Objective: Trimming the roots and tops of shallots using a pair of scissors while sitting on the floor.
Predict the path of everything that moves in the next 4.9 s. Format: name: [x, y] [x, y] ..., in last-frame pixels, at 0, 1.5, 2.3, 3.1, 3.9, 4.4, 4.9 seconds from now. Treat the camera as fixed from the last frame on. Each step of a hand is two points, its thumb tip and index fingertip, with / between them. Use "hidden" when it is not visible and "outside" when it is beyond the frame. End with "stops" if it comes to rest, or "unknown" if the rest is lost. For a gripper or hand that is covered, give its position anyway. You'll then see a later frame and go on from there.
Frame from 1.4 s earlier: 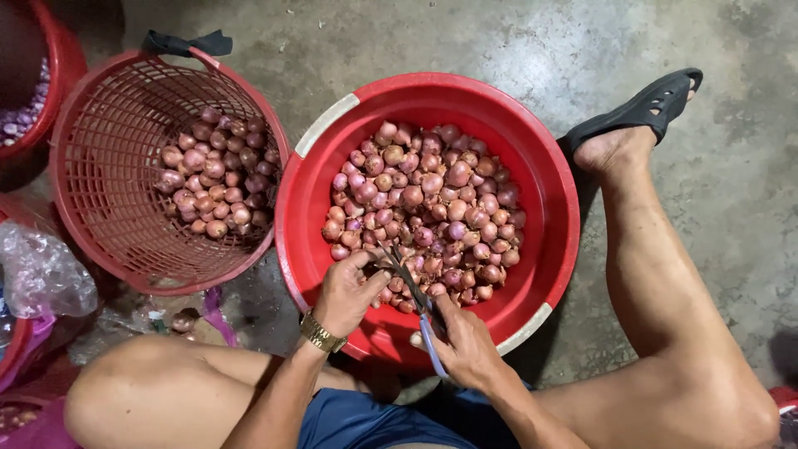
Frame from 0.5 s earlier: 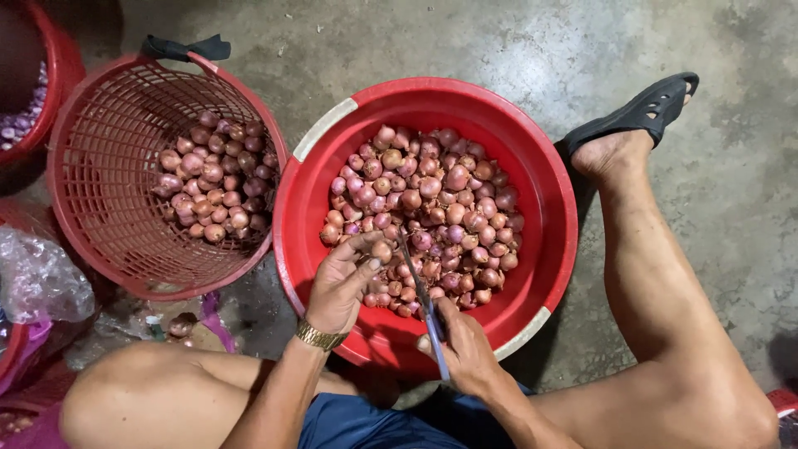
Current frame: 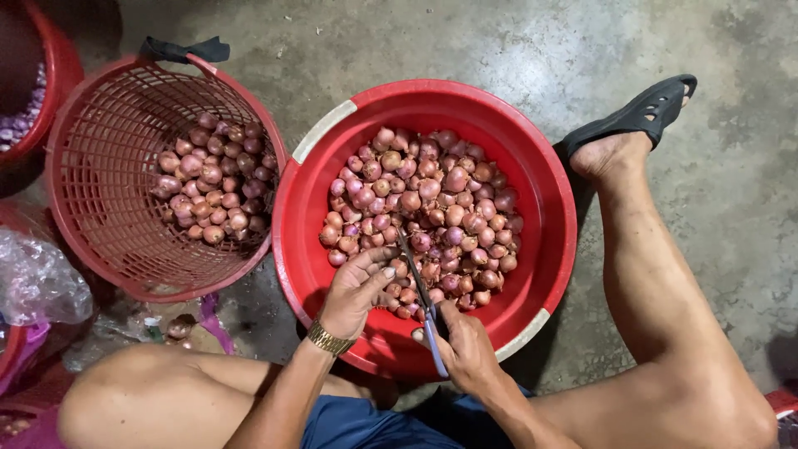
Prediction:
scissors with lavender handles: [425, 306] [422, 298] [423, 299] [475, 273] [423, 311] stops
reddish shallot: [397, 268] [378, 261] [383, 260] hidden hidden hidden hidden
left hand: [389, 274]/[394, 253] [386, 269]/[392, 256] [382, 267]/[386, 252] [405, 277]/[406, 267] [372, 266]/[374, 238] [376, 263]/[376, 232] [392, 278]/[386, 252]
right hand: [416, 334]/[428, 325] [419, 333]/[439, 309] [422, 329]/[441, 315] [461, 298]/[460, 300] [416, 343]/[426, 326] [413, 345]/[434, 296] [418, 333]/[431, 325]

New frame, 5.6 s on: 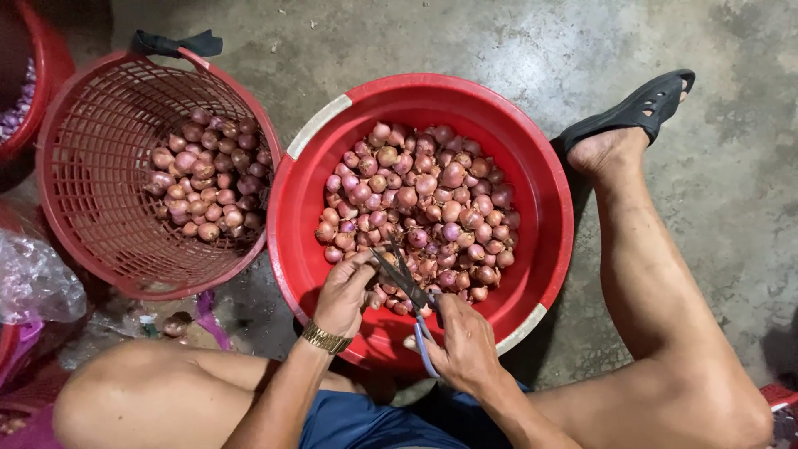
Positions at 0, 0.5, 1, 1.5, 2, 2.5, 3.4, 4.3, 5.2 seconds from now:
scissors with lavender handles: [416, 301] [419, 307] [440, 291] [465, 276] [434, 285] [465, 277] [482, 276] [419, 303] [422, 302]
reddish shallot: [383, 261] [385, 266] [392, 275] [415, 284] [390, 258] [426, 305] [424, 306] [367, 247] [368, 246]
left hand: [371, 270]/[377, 252] [391, 279]/[392, 263] [389, 270]/[400, 267] [413, 303]/[426, 267] [388, 271]/[392, 241] [425, 302]/[422, 303] [423, 320]/[436, 292] [374, 271]/[365, 236] [373, 260]/[363, 234]
right hand: [409, 336]/[437, 308] [413, 335]/[433, 324] [423, 321]/[432, 314] [432, 313]/[442, 293] [419, 327]/[427, 316] [424, 324]/[437, 299] [438, 314]/[453, 297] [409, 343]/[432, 295] [412, 335]/[427, 315]

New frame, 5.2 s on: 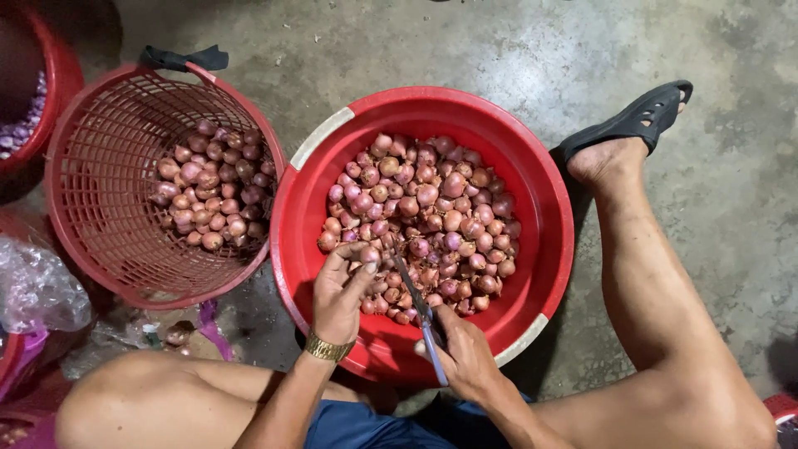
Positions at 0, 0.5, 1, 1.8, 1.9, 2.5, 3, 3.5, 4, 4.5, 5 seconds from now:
scissors with lavender handles: [423, 312] [425, 309] [424, 309] [425, 315] [424, 316] [422, 309] [421, 307] [420, 318] [444, 296] [464, 280] [467, 282]
reddish shallot: [369, 256] [389, 271] [390, 276] [377, 266] [377, 265] [386, 273] [383, 281] [386, 282] hidden hidden hidden
left hand: [374, 270]/[365, 244] [380, 277]/[384, 263] [380, 277]/[385, 269] [366, 270]/[376, 249] [365, 269]/[375, 250] [381, 289]/[378, 261] [386, 288]/[381, 274] [385, 284]/[386, 276] [309, 241]/[315, 239] [396, 290]/[399, 292] [394, 300]/[395, 302]
right hand: [414, 345]/[429, 325] [422, 337]/[433, 327] [417, 338]/[438, 332] [415, 345]/[429, 331] [409, 354]/[426, 327] [419, 342]/[437, 312] [412, 344]/[436, 319] [414, 349]/[424, 327] [432, 320]/[437, 326] [448, 305]/[452, 317] [451, 314]/[454, 316]

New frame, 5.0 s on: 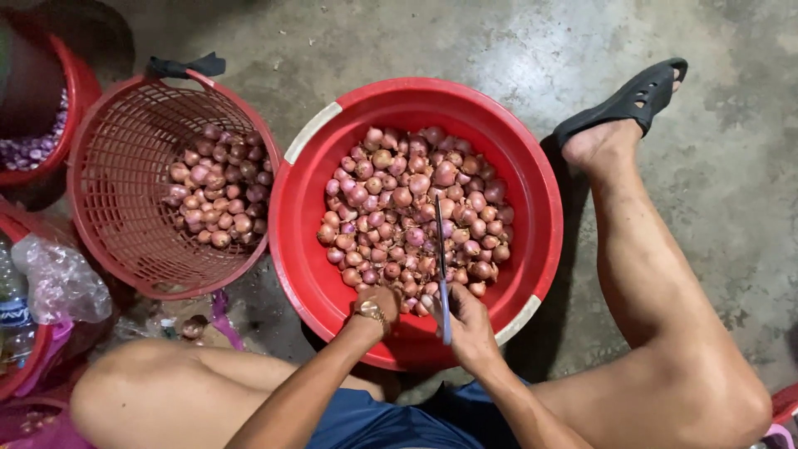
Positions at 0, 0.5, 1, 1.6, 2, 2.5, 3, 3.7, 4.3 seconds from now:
scissors with lavender handles: [443, 273] [411, 302] [392, 301] [396, 301] [395, 301] [407, 297] [436, 278] [453, 268] [395, 309]
reddish shallot: hidden [359, 260] [359, 270] [357, 259] [363, 268] [365, 275] [393, 301] [393, 305] [362, 273]
left hand: [384, 296]/[385, 297] [357, 272]/[363, 239] [359, 284]/[352, 258] [347, 269]/[349, 242] [359, 278]/[358, 259] [359, 275]/[367, 262] [385, 293]/[401, 284] [390, 318]/[385, 296] [360, 283]/[356, 260]
right hand: [426, 305]/[431, 307] [405, 331]/[410, 321] [379, 339]/[409, 309] [381, 336]/[404, 317] [385, 332]/[414, 316] [393, 327]/[404, 320] [397, 323]/[409, 300] [415, 309]/[426, 290] [388, 341]/[396, 318]

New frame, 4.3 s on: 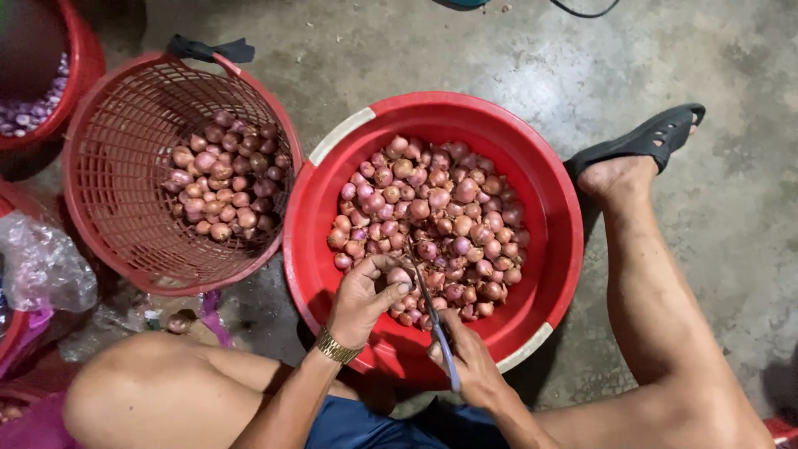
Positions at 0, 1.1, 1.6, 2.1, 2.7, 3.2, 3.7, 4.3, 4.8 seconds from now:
scissors with lavender handles: [433, 318] [471, 291] [486, 287] [465, 296] [425, 316] [426, 315] [423, 317] [470, 293] [499, 289]
reddish shallot: [399, 278] [297, 243] [190, 145] stops
reddish shallot: hidden hidden hidden [414, 267] [393, 274] [392, 280] [391, 280] [421, 304] [432, 320]
left hand: [403, 290]/[399, 266] [276, 227]/[295, 220] [411, 292]/[411, 294] [419, 275]/[423, 254] [390, 288]/[391, 267] [394, 287]/[393, 273] [397, 287]/[397, 277] [417, 307]/[431, 288] [438, 328]/[453, 297]
right hand: [428, 350]/[429, 327] [462, 313]/[454, 321] [478, 302]/[468, 317] [449, 327]/[454, 324] [410, 348]/[437, 331] [414, 348]/[439, 329] [415, 346]/[443, 339] [435, 329]/[443, 311] [448, 317]/[466, 304]

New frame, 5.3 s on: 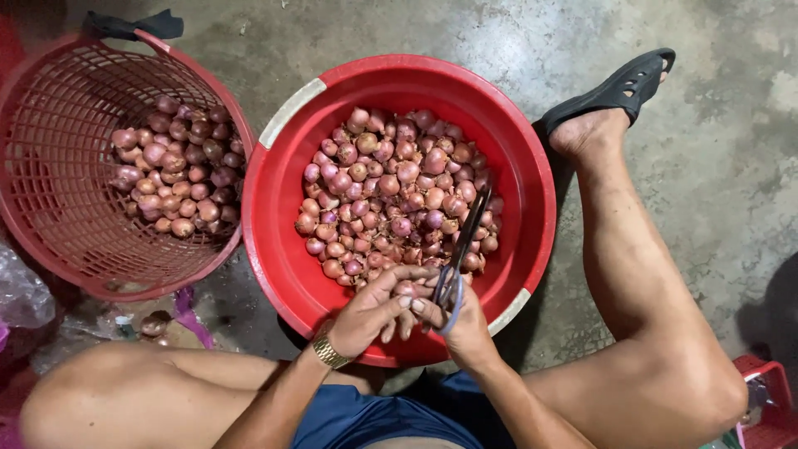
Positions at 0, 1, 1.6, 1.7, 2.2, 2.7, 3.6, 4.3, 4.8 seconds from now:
scissors with lavender handles: [458, 262] [411, 299] [408, 299] [405, 297] [403, 288] [405, 297] [456, 265] [435, 271] [420, 276]
reddish shallot: [407, 291] [366, 251] [358, 248] [359, 250] [370, 255] [375, 260] hidden hidden hidden
left hand: [404, 295]/[421, 267] [365, 271]/[360, 241] [354, 260]/[350, 235] [355, 261]/[348, 235] [373, 273]/[362, 247] [377, 277]/[367, 254] [379, 274]/[384, 268] [416, 296]/[408, 305] [358, 248]/[371, 238]
right hand: [417, 298]/[432, 280] [403, 328]/[421, 312] [396, 339]/[422, 311] [393, 338]/[422, 303] [396, 325]/[422, 292] [403, 323]/[408, 323] [453, 273]/[434, 297] [423, 289]/[424, 308] [414, 305]/[411, 303]

